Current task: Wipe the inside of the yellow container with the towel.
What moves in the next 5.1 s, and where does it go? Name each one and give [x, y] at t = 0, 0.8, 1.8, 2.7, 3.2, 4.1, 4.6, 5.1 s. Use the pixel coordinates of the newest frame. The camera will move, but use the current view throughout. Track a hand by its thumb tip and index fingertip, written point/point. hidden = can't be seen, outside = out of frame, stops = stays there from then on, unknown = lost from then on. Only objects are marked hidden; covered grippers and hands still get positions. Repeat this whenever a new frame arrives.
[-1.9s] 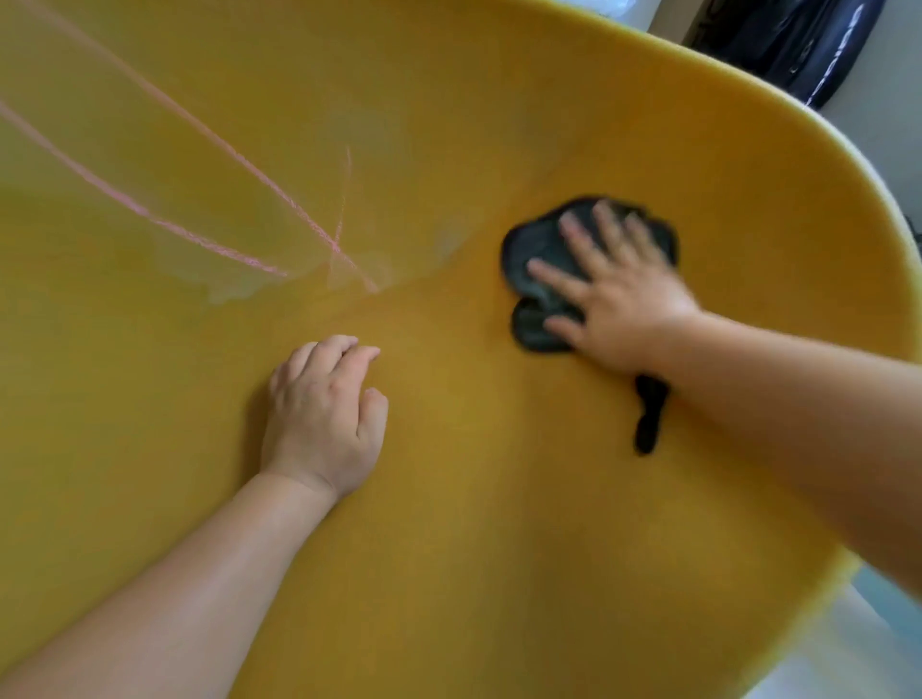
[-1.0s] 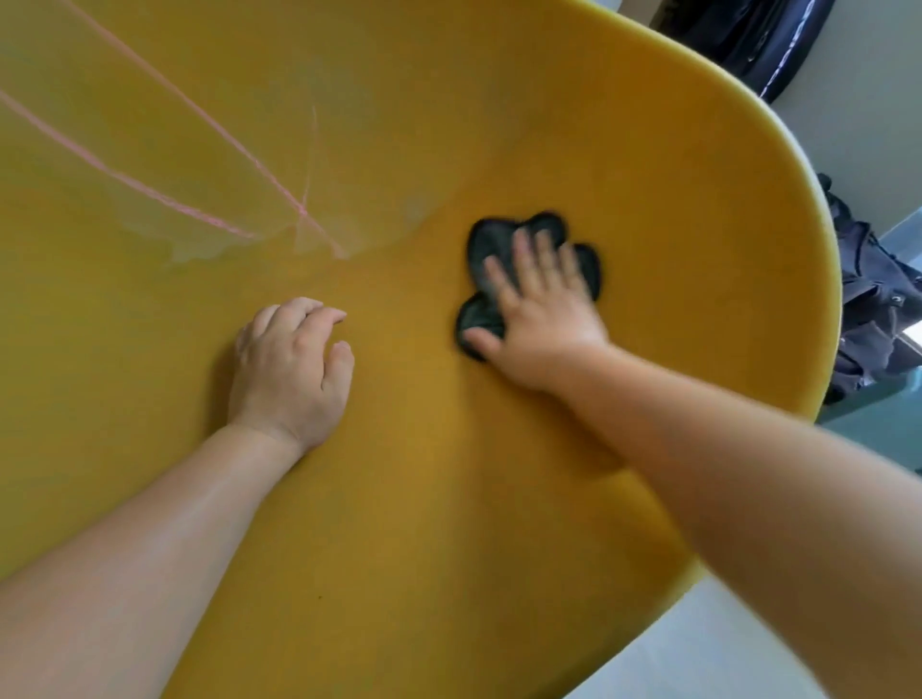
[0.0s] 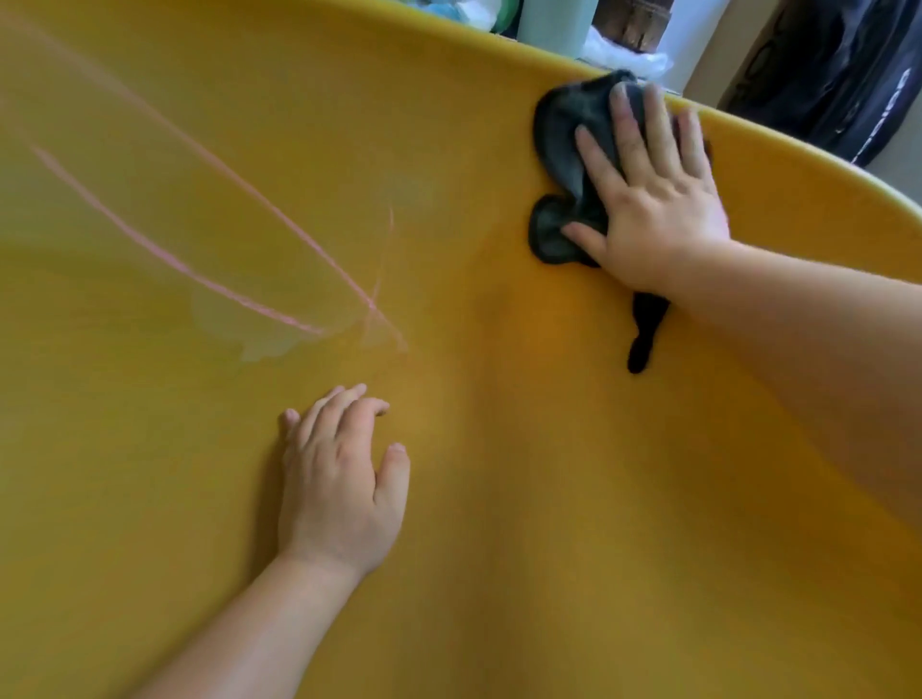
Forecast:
gray-green towel: [612, 170] [579, 147] [461, 330] [425, 387] [423, 215] [229, 350] [268, 178] [374, 141]
left hand: [393, 444]/[386, 415] [385, 445]/[382, 413] [380, 438]/[371, 401] [335, 431]/[291, 390] [81, 660]/[59, 400] [70, 672]/[57, 410] [70, 667]/[60, 408] [79, 664]/[77, 411]
right hand: [568, 230]/[589, 135] [489, 221]/[542, 82] [410, 380]/[411, 295] [347, 433]/[355, 350] [326, 255]/[356, 153] [166, 394]/[138, 316] [198, 223]/[195, 110] [308, 117]/[383, 25]

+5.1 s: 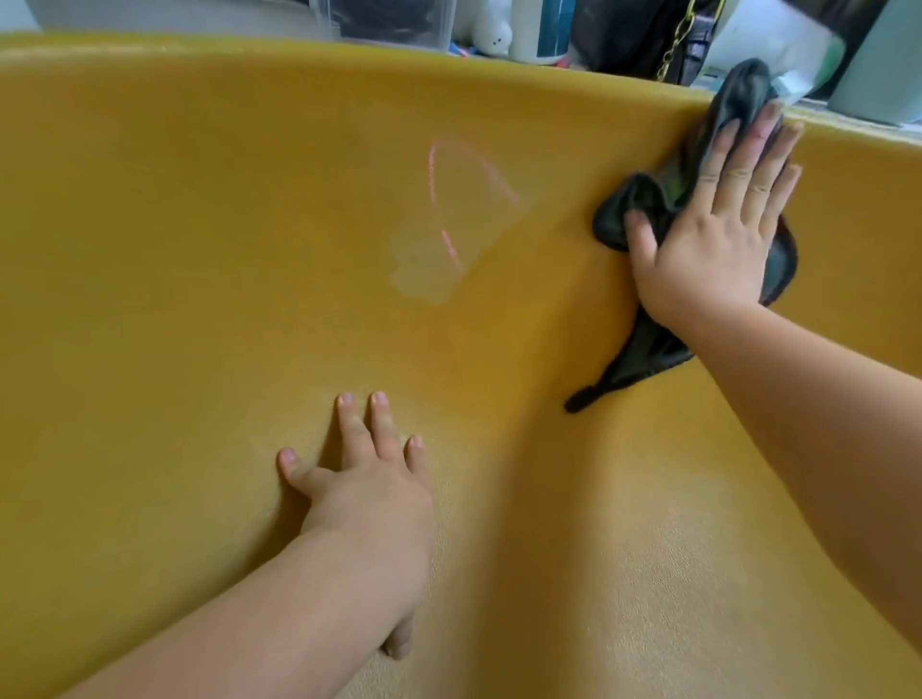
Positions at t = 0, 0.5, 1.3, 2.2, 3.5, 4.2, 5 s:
gray-green towel: [699, 231] [577, 245] [683, 349] [336, 239] [307, 451] [350, 534] outside
left hand: [408, 640]/[414, 427] [398, 638]/[414, 428] [395, 633]/[421, 426] [115, 355]/[119, 180] [79, 556]/[72, 474] outside/[50, 647] outside/[455, 644]
right hand: [639, 207]/[743, 127] [544, 256]/[586, 164] [631, 355]/[667, 287] [293, 281]/[278, 174] [231, 491]/[265, 400] [292, 585]/[312, 492] outside

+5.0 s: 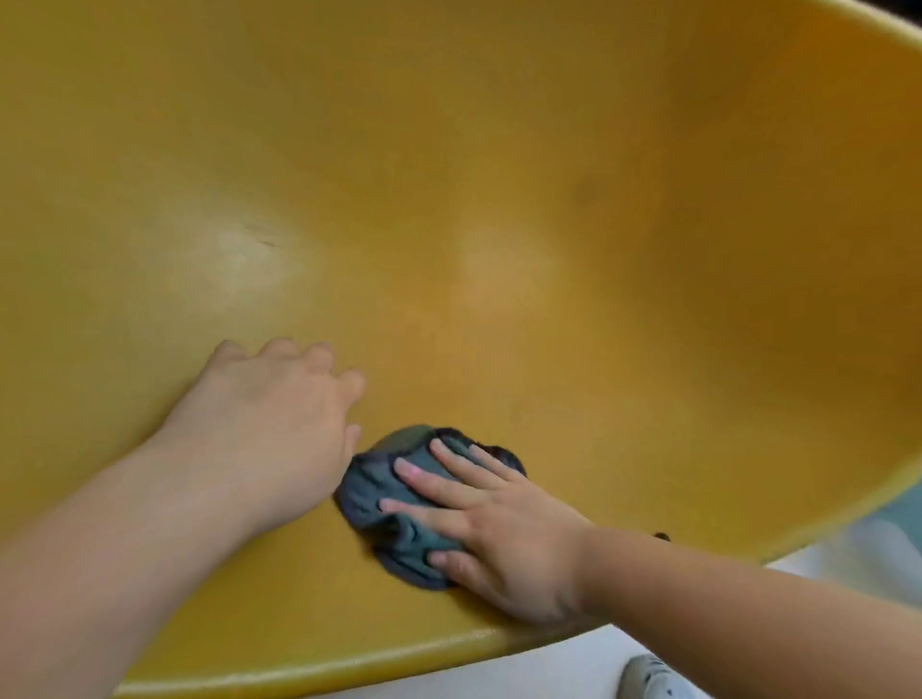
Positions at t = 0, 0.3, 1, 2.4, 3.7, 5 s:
gray-green towel: [425, 502] [638, 303] outside outside outside [915, 154]
left hand: [371, 413]/[363, 369] [339, 418]/[325, 374] unknown
right hand: [426, 540]/[386, 481] [601, 327]/[607, 284] outside outside outside outside

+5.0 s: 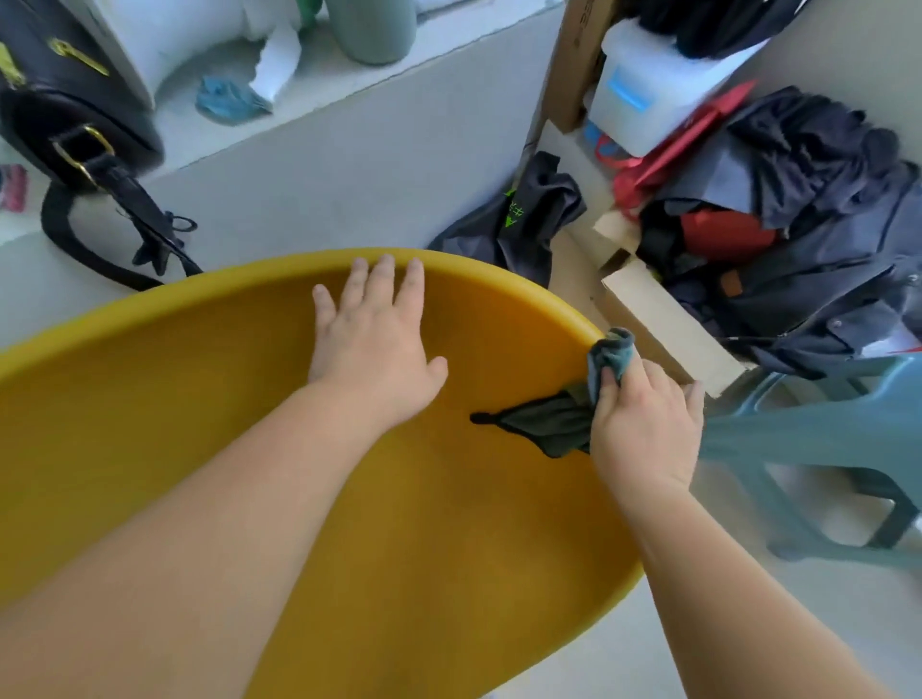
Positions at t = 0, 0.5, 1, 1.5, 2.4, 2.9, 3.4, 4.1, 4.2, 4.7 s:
large yellow plastic container: [331, 504] [331, 504] [331, 504] [331, 504] [331, 504] [331, 504] [329, 521] [358, 601] [359, 603] [367, 639]
gray-green towel: [583, 396] [597, 410] [636, 474] [592, 556] [421, 285] [74, 488] outside outside outside outside
left hand: [449, 345]/[411, 246] [568, 400]/[604, 309] [562, 418]/[607, 335] [570, 420]/[604, 338] [187, 418]/[141, 316] outside outside outside outside outside
right hand: [614, 373]/[617, 369] [620, 414]/[638, 365] [651, 429]/[653, 402] [645, 568]/[616, 565] [335, 252]/[338, 226] [60, 430]/[70, 465] outside outside outside outside

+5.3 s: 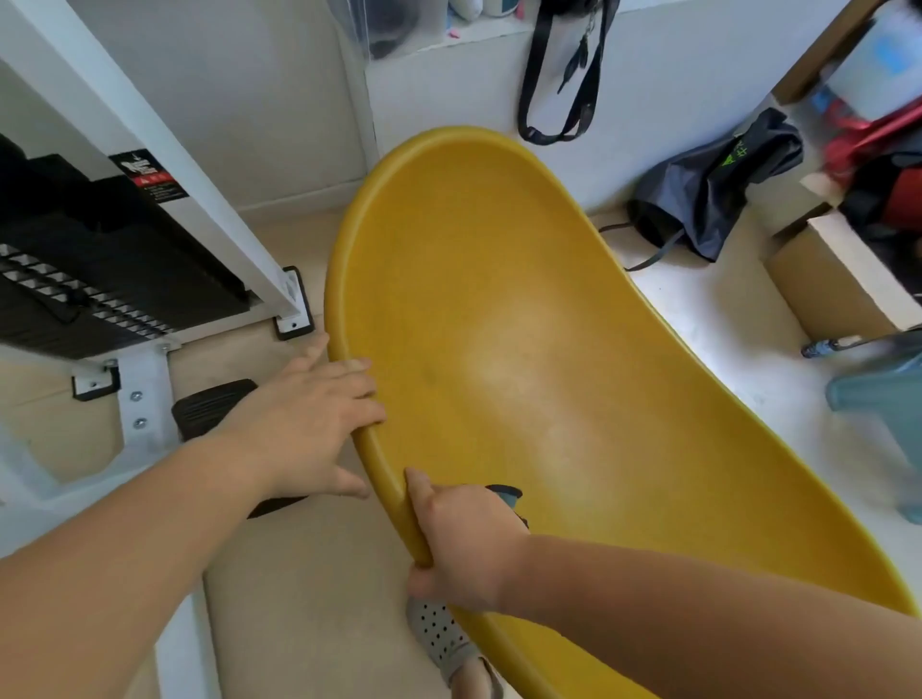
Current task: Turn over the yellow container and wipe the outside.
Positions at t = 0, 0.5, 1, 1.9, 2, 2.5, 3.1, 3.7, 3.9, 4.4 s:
large yellow plastic container: [576, 432] [600, 383] [597, 372] [620, 326] [625, 316] [626, 267] [652, 264] [696, 268] stops
gray-green towel: [504, 502] [584, 469] [820, 505] [917, 380] [917, 355] [896, 279] [872, 293] outside outside [849, 315]
left hand: [385, 494]/[398, 413] [473, 520]/[431, 463] [624, 579]/[592, 515] [755, 481]/[695, 421] [766, 457]/[704, 400] [760, 379]/[691, 352] [873, 349]/[772, 299] outside outside/[918, 188] outside/[897, 216]
right hand: [419, 560]/[409, 466] [524, 565]/[478, 472] [743, 562]/[729, 520] [860, 427]/[827, 392] [860, 403]/[827, 369] [845, 332]/[809, 303] [895, 310]/[877, 282] outside outside [858, 302]/[855, 298]

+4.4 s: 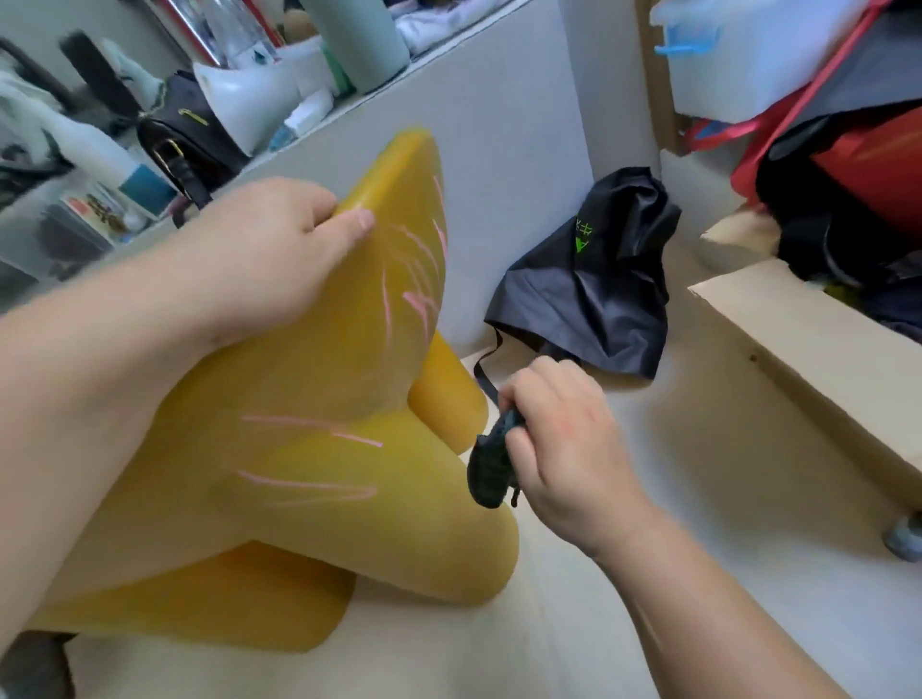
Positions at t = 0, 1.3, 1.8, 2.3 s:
large yellow plastic container: [274, 411] [296, 459] stops
gray-green towel: [496, 458] [499, 399] [521, 327] [504, 369]
left hand: [378, 203]/[347, 258] [430, 263]/[460, 178] [437, 267]/[464, 183] [441, 269]/[466, 183]
right hand: [517, 426]/[508, 419] [487, 370]/[523, 356] [506, 336]/[484, 326] [453, 336]/[550, 305]

